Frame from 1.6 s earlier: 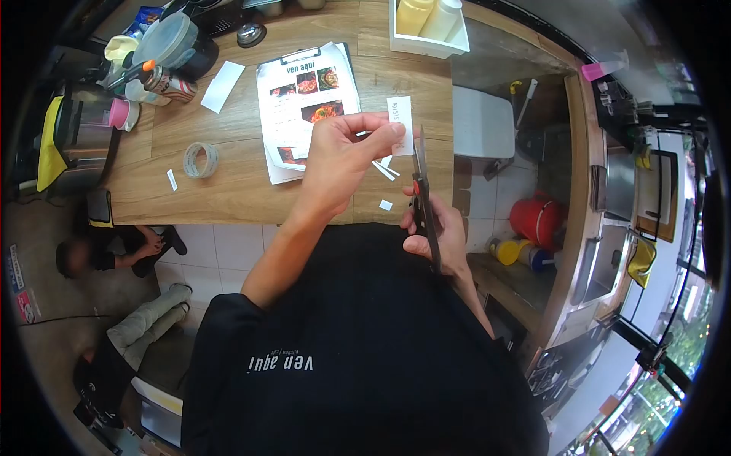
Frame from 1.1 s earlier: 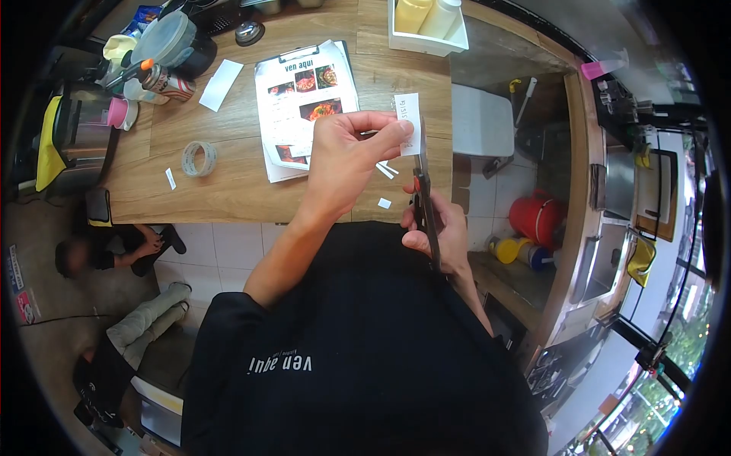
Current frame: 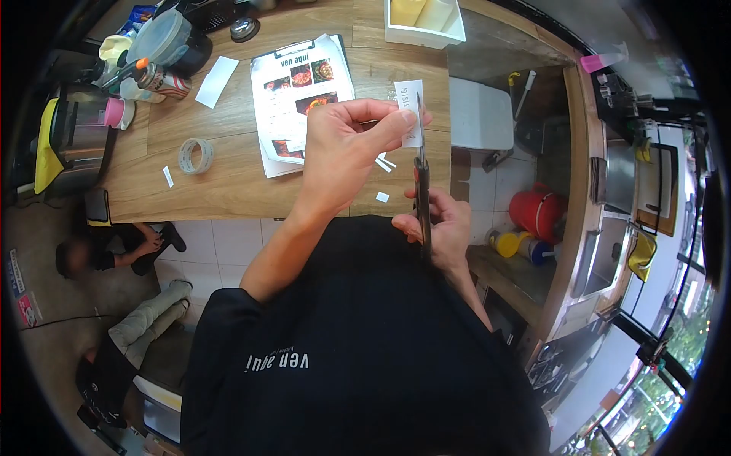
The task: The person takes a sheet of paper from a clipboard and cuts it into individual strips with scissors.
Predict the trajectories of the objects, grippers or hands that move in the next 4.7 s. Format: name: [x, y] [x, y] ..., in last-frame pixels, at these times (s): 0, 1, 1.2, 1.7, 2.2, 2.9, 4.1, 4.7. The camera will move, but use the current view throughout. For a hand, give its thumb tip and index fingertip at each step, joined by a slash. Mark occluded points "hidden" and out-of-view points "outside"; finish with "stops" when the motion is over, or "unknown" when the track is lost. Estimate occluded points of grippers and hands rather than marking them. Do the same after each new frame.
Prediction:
black and red scissors: [421, 177] [401, 166] [415, 168] [420, 157] [424, 162] [386, 167] [410, 194] [410, 193]
narrow white paper slip: [410, 113] [350, 136] [226, 159] [165, 178] [174, 177] stops
wide handwritten paper slip: hidden hidden hidden hidden [295, 138] [291, 150] [358, 150] [359, 147]
left hand: [408, 118]/[411, 115] [351, 128]/[353, 133] [223, 162]/[229, 161] [166, 171]/[160, 175] [293, 150]/[292, 135] [292, 151]/[292, 160] [377, 148]/[358, 121] [379, 146]/[360, 122]
right hand: [390, 223]/[406, 194] [387, 190]/[392, 183] [403, 188]/[405, 185] [407, 176]/[410, 174] [408, 179]/[412, 176] [375, 199]/[380, 175] [396, 267]/[392, 200] [387, 254]/[398, 211]

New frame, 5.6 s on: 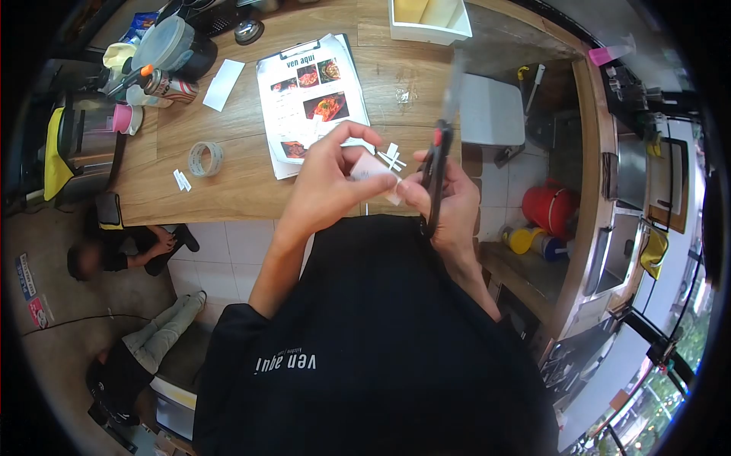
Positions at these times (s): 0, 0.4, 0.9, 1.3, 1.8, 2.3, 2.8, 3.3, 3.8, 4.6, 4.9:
black and red scissors: [440, 142] [466, 143] [431, 184] [431, 182] [431, 184] [434, 185] [437, 184] [438, 182] [439, 183] [415, 176] [415, 176]
wide handwritten paper slip: [376, 176] [394, 134] [394, 105] [398, 104] [403, 110] [406, 113] [414, 116] [417, 120] [421, 138] [369, 139] [353, 144]
left hand: [387, 182]/[380, 145] [393, 146]/[396, 148] [390, 118]/[392, 126] [393, 116]/[397, 122] [396, 122]/[400, 124] [400, 127]/[404, 126] [408, 127]/[411, 126] [411, 113]/[416, 115] [413, 127]/[419, 133] [374, 139]/[374, 133] [362, 142]/[359, 135]
right hand: [400, 186]/[413, 157] [411, 177]/[435, 148] [400, 244]/[411, 180] [400, 242]/[414, 180] [400, 243]/[414, 184] [401, 238]/[415, 192] [404, 234]/[421, 198] [406, 232]/[420, 201] [404, 236]/[421, 195] [411, 214]/[405, 195] [403, 219]/[407, 191]

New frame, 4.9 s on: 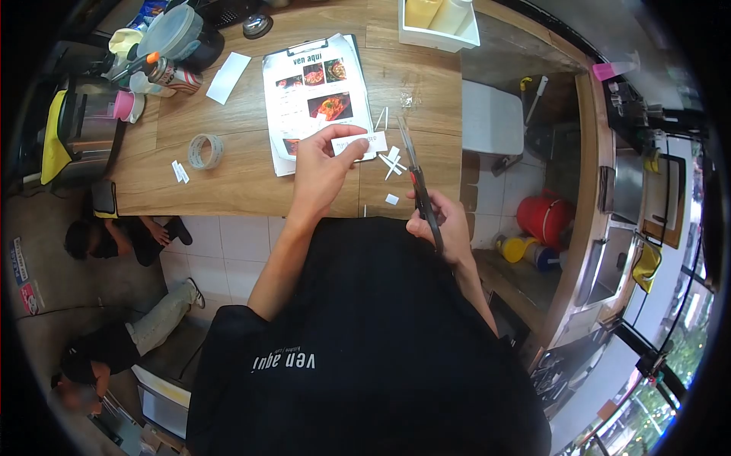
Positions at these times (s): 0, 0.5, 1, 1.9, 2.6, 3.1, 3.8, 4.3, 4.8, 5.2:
black and red scissors: [417, 180] [417, 192] [423, 192] [424, 181] [445, 173] [448, 152] [452, 161] [403, 188] [418, 204] [429, 209]
wide handwritten paper slip: [359, 145] [377, 136] [382, 141] [382, 137] [294, 139] [170, 174] [180, 172] stops
white paper strip with writing: hidden hidden hidden hidden hidden hidden [315, 126] [353, 154] [383, 172] [397, 171]
left hand: [367, 143]/[364, 136] [384, 128]/[384, 126] [392, 133]/[391, 131] [381, 130]/[385, 132] [295, 134]/[291, 128] [171, 165]/[161, 173] [319, 136]/[310, 127] [362, 141]/[365, 139] [386, 176]/[375, 183] [394, 182]/[390, 187]
right hand: [403, 222]/[408, 195] [396, 245]/[403, 197] [398, 244]/[408, 206] [396, 228]/[410, 190] [415, 202]/[424, 177] [425, 177]/[429, 163] [423, 184]/[433, 170] [395, 244]/[396, 192] [409, 271]/[409, 208] [417, 280]/[414, 212]

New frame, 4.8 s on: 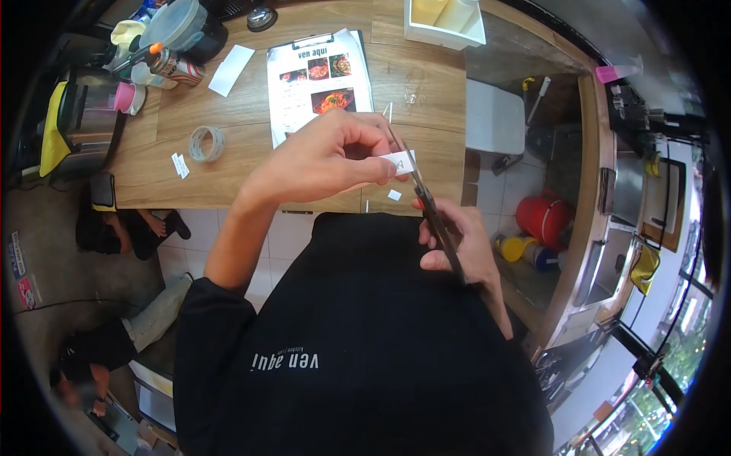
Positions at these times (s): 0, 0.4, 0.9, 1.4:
black and red scissors: [425, 199] [437, 204] [440, 203] [433, 199]
white paper strip with writing: [393, 165] [406, 165] [414, 162] [408, 162]
left hand: [396, 169]/[384, 176] [404, 175]/[399, 181] [412, 173]/[418, 171] [409, 174]/[414, 172]
right hand: [415, 266]/[415, 204] [425, 275]/[420, 207] [421, 266]/[424, 213] [412, 252]/[424, 218]

